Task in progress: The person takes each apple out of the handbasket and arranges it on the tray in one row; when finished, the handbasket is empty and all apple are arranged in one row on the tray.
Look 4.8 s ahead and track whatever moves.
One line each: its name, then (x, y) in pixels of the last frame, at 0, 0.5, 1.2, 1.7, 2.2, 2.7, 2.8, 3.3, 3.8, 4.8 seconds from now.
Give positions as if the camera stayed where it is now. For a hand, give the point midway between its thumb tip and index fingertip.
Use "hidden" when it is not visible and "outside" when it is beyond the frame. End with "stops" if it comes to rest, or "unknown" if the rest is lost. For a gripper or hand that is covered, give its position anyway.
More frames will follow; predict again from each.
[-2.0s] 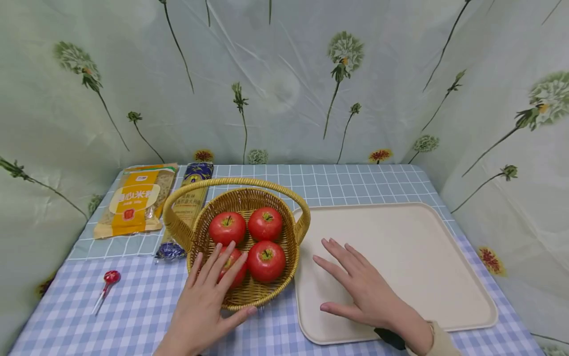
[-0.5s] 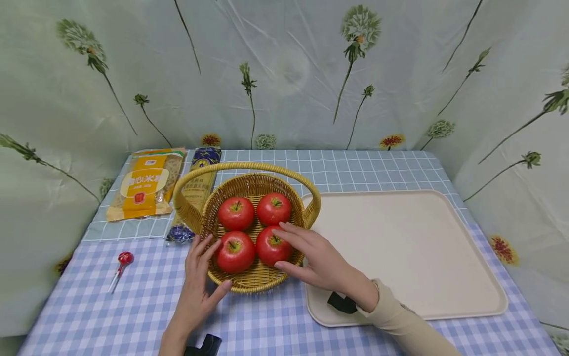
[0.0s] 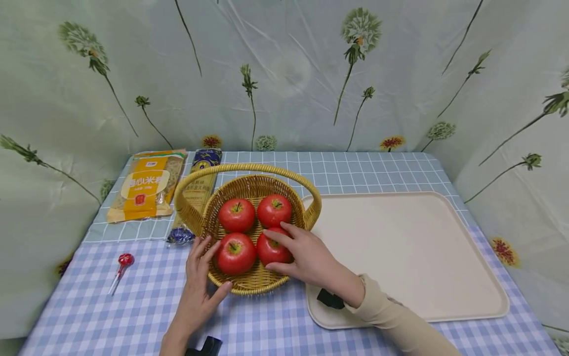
red apple: (274, 247) (273, 247) (273, 247) (271, 248) (271, 248) (272, 248) (273, 248) (280, 247) (299, 248) (337, 239)
right hand: (262, 253) (261, 253) (260, 251) (259, 252) (258, 250) (260, 250) (261, 251) (269, 252) (290, 255) (330, 241)

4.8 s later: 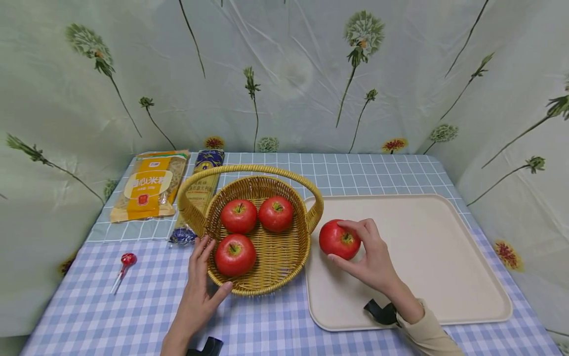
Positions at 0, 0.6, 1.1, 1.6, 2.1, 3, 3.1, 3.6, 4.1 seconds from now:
right hand: (332, 242) (332, 244) (330, 243) (329, 241) (329, 241) (329, 241) (326, 243) (286, 253) (252, 250)

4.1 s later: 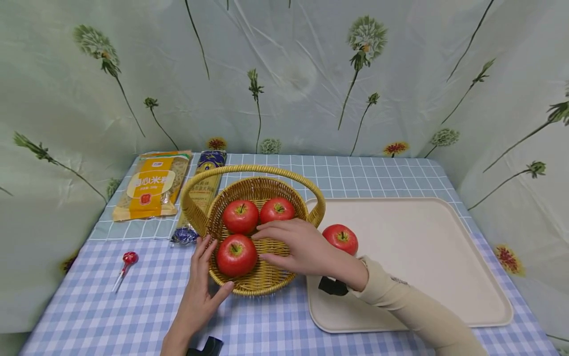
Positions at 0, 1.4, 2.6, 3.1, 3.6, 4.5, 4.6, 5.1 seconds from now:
red apple: (236, 256) (236, 257) (237, 259) (241, 259) (246, 260) (252, 259) stops
right hand: (254, 250) (235, 256) (231, 261) (235, 262) (237, 264) (242, 265) stops

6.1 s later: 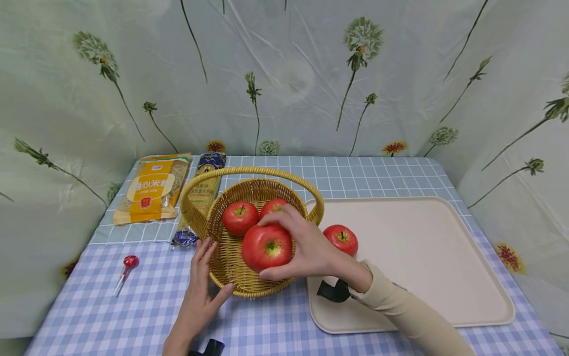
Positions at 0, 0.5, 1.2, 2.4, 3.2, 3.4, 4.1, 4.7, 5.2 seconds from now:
red apple: (267, 248) (290, 248) (345, 236) (381, 232) (378, 242) stops
right hand: (256, 250) (283, 250) (344, 234) (383, 227) (378, 235) stops

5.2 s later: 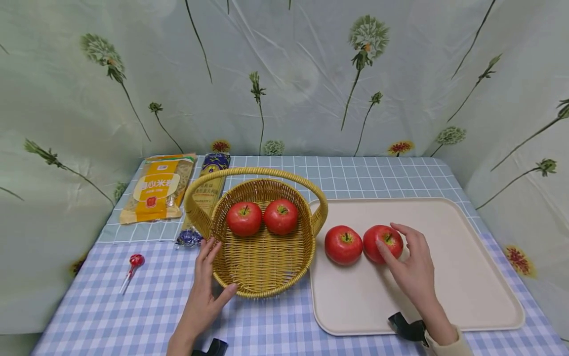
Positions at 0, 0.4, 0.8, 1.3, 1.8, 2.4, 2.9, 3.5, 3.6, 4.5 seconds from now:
right hand: (385, 237) (367, 239) (336, 239) (289, 237) (264, 218) (262, 215) (267, 218) stops

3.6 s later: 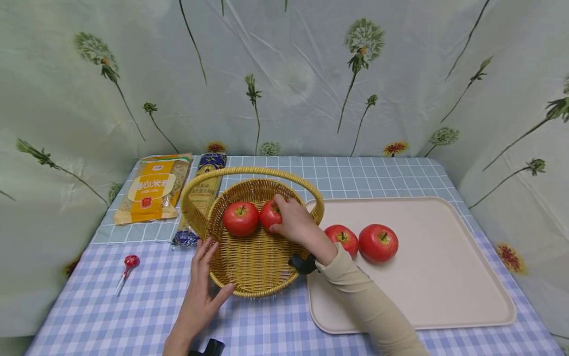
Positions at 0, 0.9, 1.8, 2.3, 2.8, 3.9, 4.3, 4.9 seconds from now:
red apple: (276, 217) (276, 219) (275, 220) (273, 218) (267, 216) (284, 235) (309, 237) (359, 233)
right hand: (267, 217) (266, 220) (263, 221) (261, 216) (256, 213) (272, 236) (302, 238) (358, 230)

